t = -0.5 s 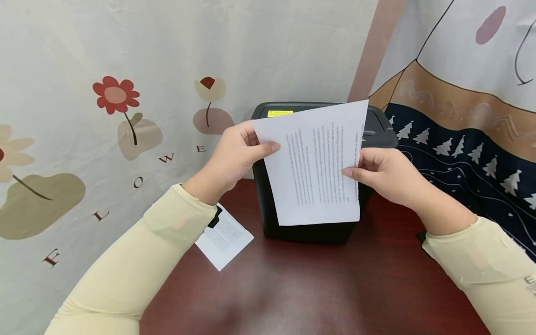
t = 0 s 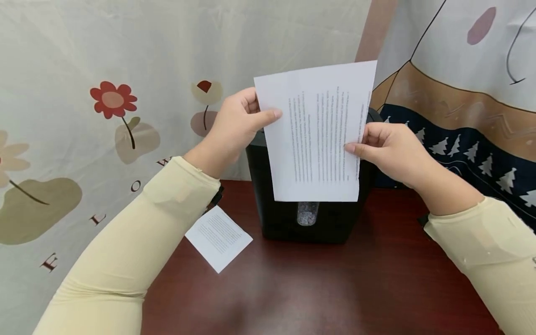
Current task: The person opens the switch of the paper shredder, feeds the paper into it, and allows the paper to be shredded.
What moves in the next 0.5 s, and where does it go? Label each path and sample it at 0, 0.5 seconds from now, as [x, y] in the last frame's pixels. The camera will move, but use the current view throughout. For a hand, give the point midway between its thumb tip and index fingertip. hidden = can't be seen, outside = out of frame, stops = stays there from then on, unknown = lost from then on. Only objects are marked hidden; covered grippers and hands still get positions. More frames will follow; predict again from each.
printed white paper sheet: [316, 136] [323, 102]
left hand: [273, 108] [279, 75]
right hand: [339, 146] [346, 115]

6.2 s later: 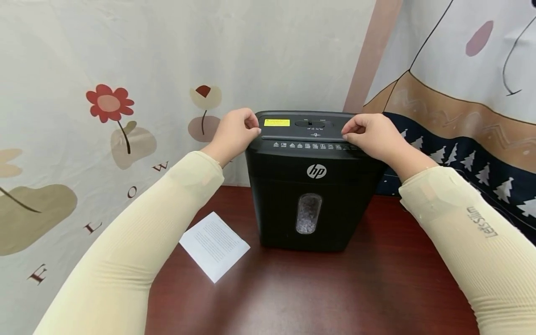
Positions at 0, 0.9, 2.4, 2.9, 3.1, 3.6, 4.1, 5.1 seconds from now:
left hand: [250, 129] [214, 153] [181, 236] [183, 248] [184, 252] [183, 255] stops
right hand: [338, 136] [355, 146] [367, 162] stops

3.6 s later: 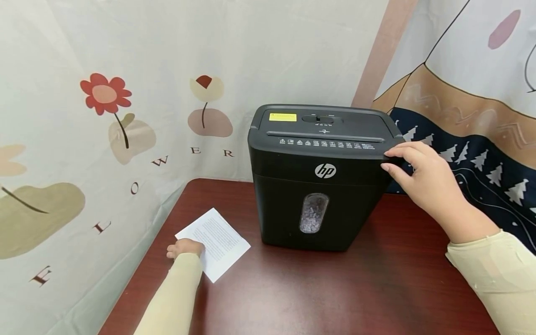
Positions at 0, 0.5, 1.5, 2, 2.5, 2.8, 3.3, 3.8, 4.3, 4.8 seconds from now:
printed white paper sheet: [213, 244] [212, 244] [213, 246] [211, 247] [211, 240] [211, 230] [204, 213] [196, 197] [213, 197] hidden
left hand: [183, 253] [182, 251] [179, 253] [177, 252] [179, 243] [182, 232] [175, 215] [167, 200] [180, 191] unknown

